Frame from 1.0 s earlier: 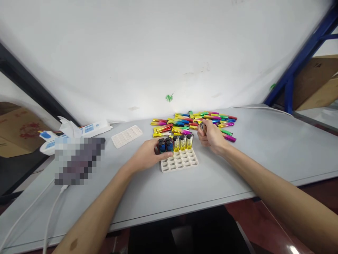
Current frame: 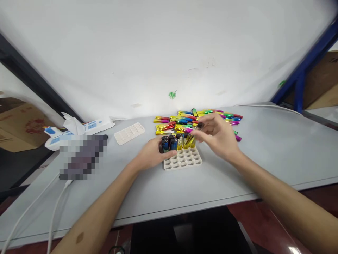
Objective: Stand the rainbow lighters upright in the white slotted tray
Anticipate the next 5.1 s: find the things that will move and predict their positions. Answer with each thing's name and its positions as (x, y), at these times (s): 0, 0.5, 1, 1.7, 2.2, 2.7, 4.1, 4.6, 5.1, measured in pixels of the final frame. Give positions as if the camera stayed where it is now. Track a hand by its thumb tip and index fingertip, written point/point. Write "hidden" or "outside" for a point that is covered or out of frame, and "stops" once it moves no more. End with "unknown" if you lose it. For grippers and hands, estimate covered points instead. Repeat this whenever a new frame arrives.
gold lighter: (193, 135) (180, 143) (178, 143) stops
green-gold lighter: (231, 130) (231, 130) (222, 125) (215, 120) (212, 119) (205, 118) (212, 127) (208, 132) (191, 137)
left hand: (178, 152)/(176, 141) (180, 154)/(176, 145) (178, 152)/(171, 144) (175, 150)/(165, 145) (175, 150)/(166, 145) (175, 150)/(165, 145) (174, 150)/(166, 145) (174, 150)/(167, 142) (174, 150)/(169, 141)
right hand: (193, 133)/(200, 123) (179, 147)/(185, 141) (215, 118)/(219, 117) (210, 117)/(213, 122) (210, 119)/(209, 122) (206, 122)/(204, 112) (210, 119)/(213, 131) (201, 128)/(204, 132) (188, 142)/(199, 130)

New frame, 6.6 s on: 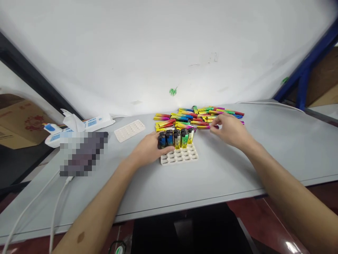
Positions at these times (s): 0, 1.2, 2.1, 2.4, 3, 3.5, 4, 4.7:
magenta-gold lighter: (213, 127) (208, 125) (216, 124) (217, 123) (216, 122) (196, 136) (193, 138) (192, 138)
right hand: (211, 128)/(214, 128) (208, 121)/(211, 122) (214, 110)/(218, 129) (213, 112)/(221, 128) (217, 107)/(216, 127) (198, 133)/(198, 134) (196, 137)/(199, 133) (196, 132)/(199, 131)

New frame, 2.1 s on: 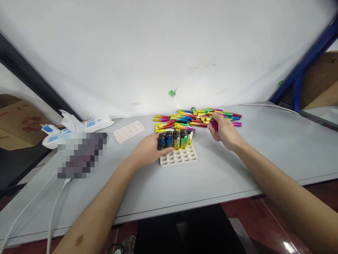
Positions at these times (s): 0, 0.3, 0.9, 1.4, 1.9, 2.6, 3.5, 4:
magenta-gold lighter: (214, 125) (215, 125) (215, 123) (195, 137) (193, 139) stops
right hand: (212, 112)/(216, 131) (211, 113)/(219, 129) (216, 109)/(214, 128) (196, 134)/(197, 135) (194, 138)/(198, 134) (195, 133)/(197, 132) (196, 126)/(199, 127) (209, 114)/(203, 123)

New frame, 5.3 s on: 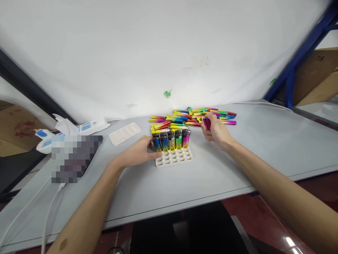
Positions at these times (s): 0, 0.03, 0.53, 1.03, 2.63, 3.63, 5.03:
magenta-gold lighter: (207, 123) (207, 123) (200, 127) (167, 150) (163, 146) stops
magenta-gold lighter: (228, 122) (228, 122) (228, 122) (228, 122) (219, 118) (217, 125) (208, 133)
left hand: (164, 153)/(156, 147) (164, 155)/(156, 148) (165, 165)/(161, 145) (173, 164)/(171, 143) (170, 154)/(164, 148) stops
right hand: (206, 112)/(207, 128) (206, 111)/(205, 128) (202, 116)/(205, 124) (168, 151)/(168, 145) (218, 117)/(220, 117) (215, 115)/(218, 129) (202, 127)/(205, 130)

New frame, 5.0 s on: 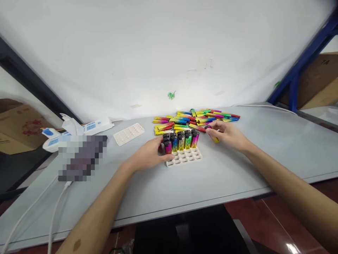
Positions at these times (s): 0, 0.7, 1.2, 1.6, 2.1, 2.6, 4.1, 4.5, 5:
magenta-gold lighter: (212, 134) (175, 146) stops
blue-gold lighter: (230, 120) (230, 120) (230, 120) (212, 119) (212, 120) (208, 118) (215, 119) (208, 123) (185, 145)
left hand: (175, 156)/(168, 148) (176, 158)/(172, 145) (177, 155)/(173, 142) (179, 155)/(173, 133) (179, 153)/(174, 133) (178, 153)/(173, 137) stops
right hand: (207, 128)/(210, 132) (179, 147)/(176, 140) (175, 146)/(177, 145) (207, 117)/(205, 115) (211, 122)/(211, 118) (205, 115)/(205, 120) (214, 109)/(215, 124) (206, 115)/(211, 121) (187, 143)/(188, 136)

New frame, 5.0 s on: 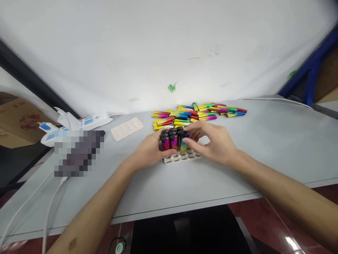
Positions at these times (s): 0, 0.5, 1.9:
right hand: (187, 140)/(187, 132) (185, 144)/(184, 138) (205, 120)/(211, 119)

